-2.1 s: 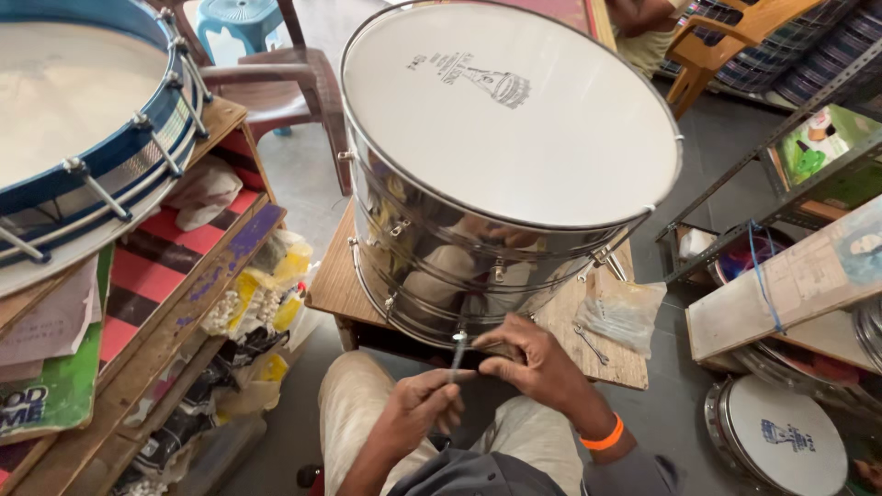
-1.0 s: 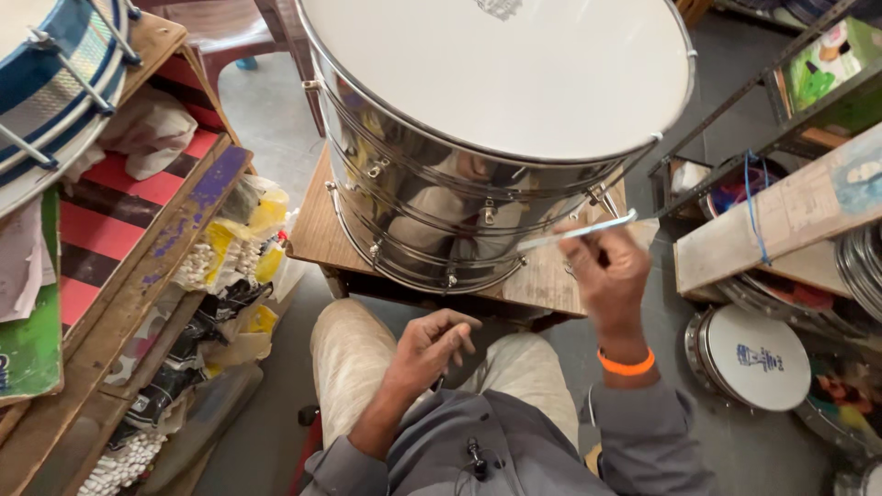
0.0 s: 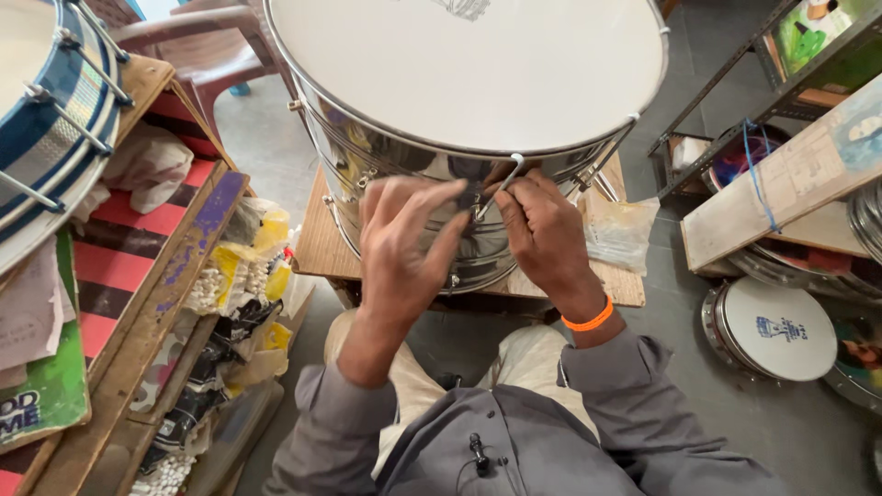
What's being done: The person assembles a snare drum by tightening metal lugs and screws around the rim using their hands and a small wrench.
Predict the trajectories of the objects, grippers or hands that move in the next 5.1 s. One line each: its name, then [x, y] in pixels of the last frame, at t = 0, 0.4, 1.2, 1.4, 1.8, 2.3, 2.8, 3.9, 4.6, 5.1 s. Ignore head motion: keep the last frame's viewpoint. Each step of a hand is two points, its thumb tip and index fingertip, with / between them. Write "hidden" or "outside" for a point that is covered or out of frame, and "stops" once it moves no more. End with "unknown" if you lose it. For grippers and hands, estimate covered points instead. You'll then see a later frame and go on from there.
hooked metal tension rod: [502, 183] [487, 186] [463, 191] stops
small metal nut: hidden hidden hidden hidden [456, 300] [438, 287] [434, 260] [472, 253] [458, 205] [453, 205]
left hand: [463, 218]/[456, 186] [497, 175]/[494, 153] [493, 173]/[502, 153] [461, 177]/[468, 144] [449, 310]/[462, 305] [441, 286]/[442, 284] [438, 263]/[436, 254] [473, 258]/[469, 249] [477, 220]/[463, 216] [458, 215]/[441, 208]
right hand: [500, 195]/[499, 189] [486, 200]/[494, 197] [504, 331]/[504, 333] [506, 288]/[493, 281] [462, 301]/[447, 277] [496, 231]/[483, 157] [335, 169]/[319, 52] [349, 143]/[330, 43] [343, 150]/[319, 48] [339, 154]/[322, 59]

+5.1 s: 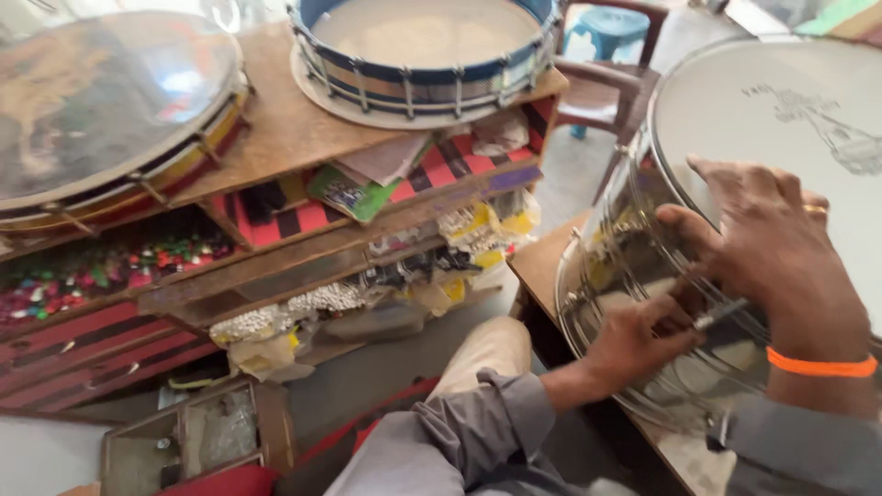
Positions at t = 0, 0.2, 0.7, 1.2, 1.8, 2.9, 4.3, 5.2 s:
left hand: [697, 337]/[684, 321] [699, 341]/[685, 327] [704, 340]/[682, 322] [698, 339]/[686, 322] [702, 337]/[683, 325] [692, 337]/[682, 320] [692, 348]/[685, 335] [698, 352]/[683, 341]
right hand: [658, 223]/[701, 162] [660, 226]/[707, 162] [660, 220]/[701, 168] [661, 224]/[699, 167] [656, 226]/[695, 170] [654, 229]/[697, 173] [655, 233]/[698, 171] [658, 246]/[706, 173]

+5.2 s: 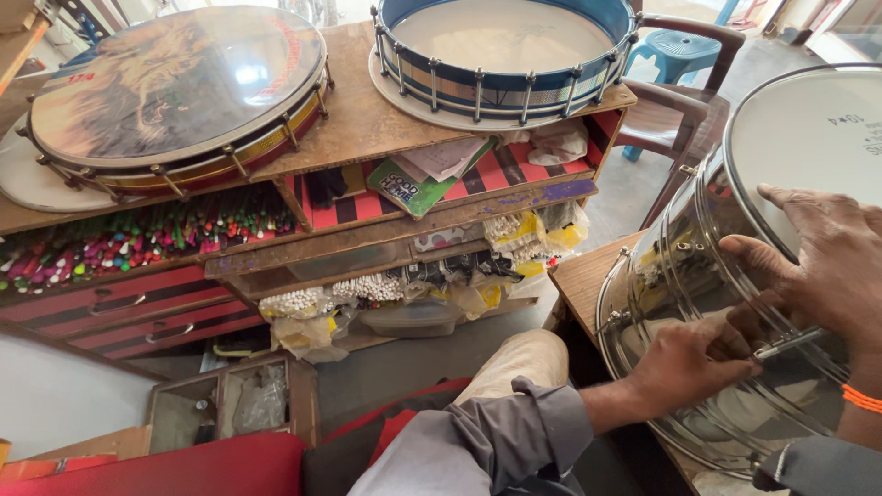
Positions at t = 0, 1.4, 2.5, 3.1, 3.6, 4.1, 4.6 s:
small metal nut: [757, 357] [753, 356] [747, 349] stops
left hand: [753, 372]/[736, 360] [725, 398]/[746, 369] [721, 394]/[723, 336] [726, 407]/[732, 343] [735, 361]/[738, 326] [748, 351]/[731, 333] [747, 360]/[731, 337]
right hand: [719, 259]/[780, 189] [723, 248]/[778, 190] [732, 243]/[778, 186] [737, 229]/[767, 179] [709, 228]/[777, 167] [723, 227]/[763, 179] [751, 214]/[785, 166]

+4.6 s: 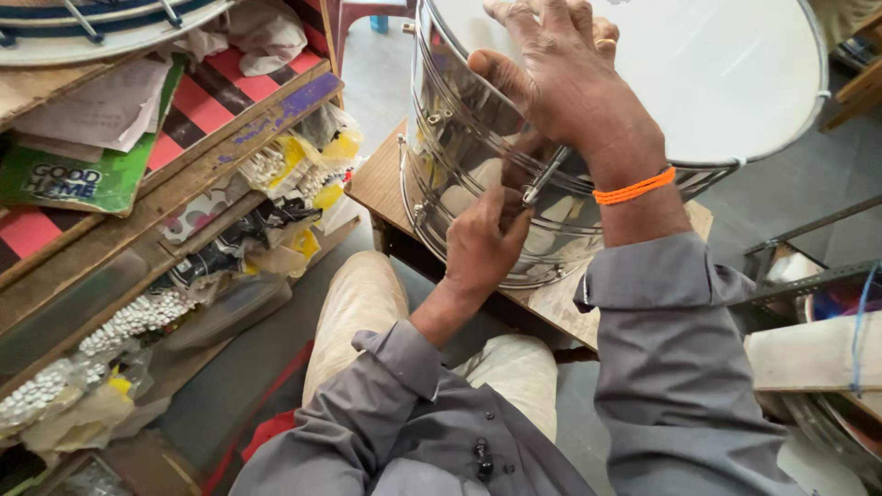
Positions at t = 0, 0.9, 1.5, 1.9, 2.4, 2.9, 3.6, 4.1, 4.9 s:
right hand: [477, 72]/[491, 3] [477, 69]/[492, 16] [476, 77]/[491, 22] [477, 109]/[496, 23] [482, 124]/[494, 21] [479, 105]/[498, 22] [487, 67]/[496, 23] [475, 72]/[496, 23] [484, 62]/[496, 24]

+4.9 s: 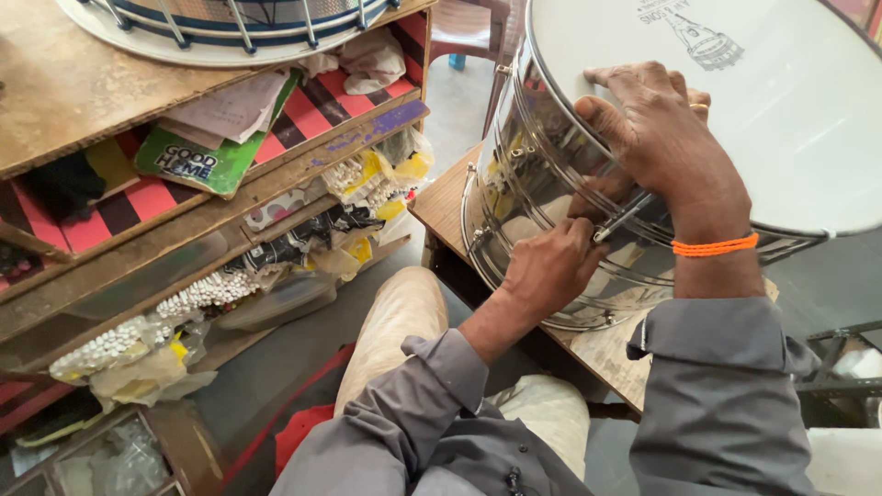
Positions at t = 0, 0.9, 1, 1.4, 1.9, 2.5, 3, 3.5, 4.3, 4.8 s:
large chrome drum with white head: [675, 149] [675, 149] [675, 149] [675, 149] [660, 155] [662, 173] [650, 152] [649, 151] [667, 168] [667, 168]
left hand: [607, 250]/[581, 236] [600, 248]/[585, 239] [601, 244]/[586, 239] [605, 242]/[584, 235] [508, 140]/[501, 150] [534, 161]/[536, 175] [523, 181]/[516, 205] [593, 261]/[585, 288] [503, 314]/[495, 317] [509, 330]/[501, 329]
right hand: [581, 105]/[591, 74] [574, 113]/[589, 73] [569, 114]/[586, 73] [570, 112]/[586, 70] [662, 277]/[704, 249] [597, 320]/[688, 295] [587, 335]/[667, 295] [683, 327]/[727, 293] [691, 357]/[687, 343] [696, 367]/[699, 354]

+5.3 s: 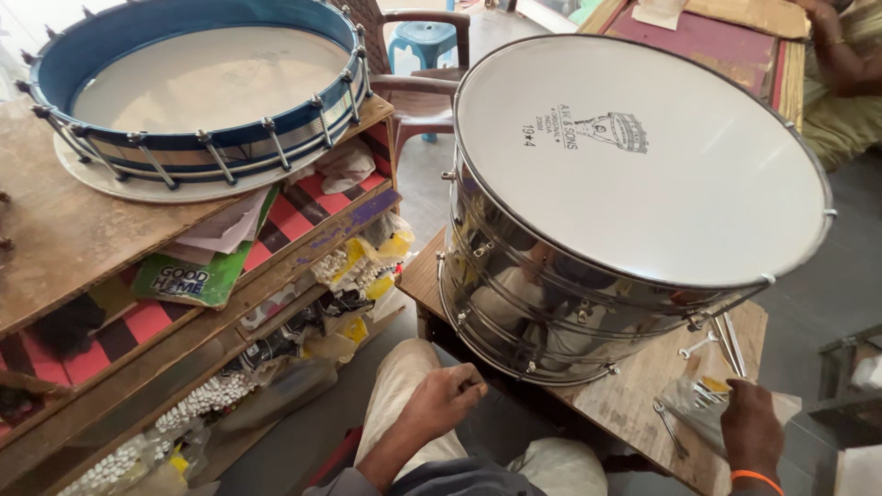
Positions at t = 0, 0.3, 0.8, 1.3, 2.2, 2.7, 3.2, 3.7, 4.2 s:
hooked metal tension rod: hidden [752, 395] [559, 398] [540, 390] [547, 405] [563, 413] [562, 406] [558, 405] [571, 418]
left hand: [483, 389]/[476, 389] [489, 390]/[484, 390] [553, 408]/[566, 382] [542, 404]/[522, 406] [545, 438]/[552, 433] [551, 449]/[548, 454] [559, 439]/[547, 443] [556, 443]/[543, 450] [557, 463]/[553, 468]
right hand: [732, 386]/[728, 376] [797, 412]/[793, 409] [593, 408]/[588, 396] [543, 426]/[539, 416] [561, 450]/[539, 459] [574, 450]/[542, 465] [575, 452]/[556, 469] [573, 452]/[562, 476] [575, 448]/[562, 473]

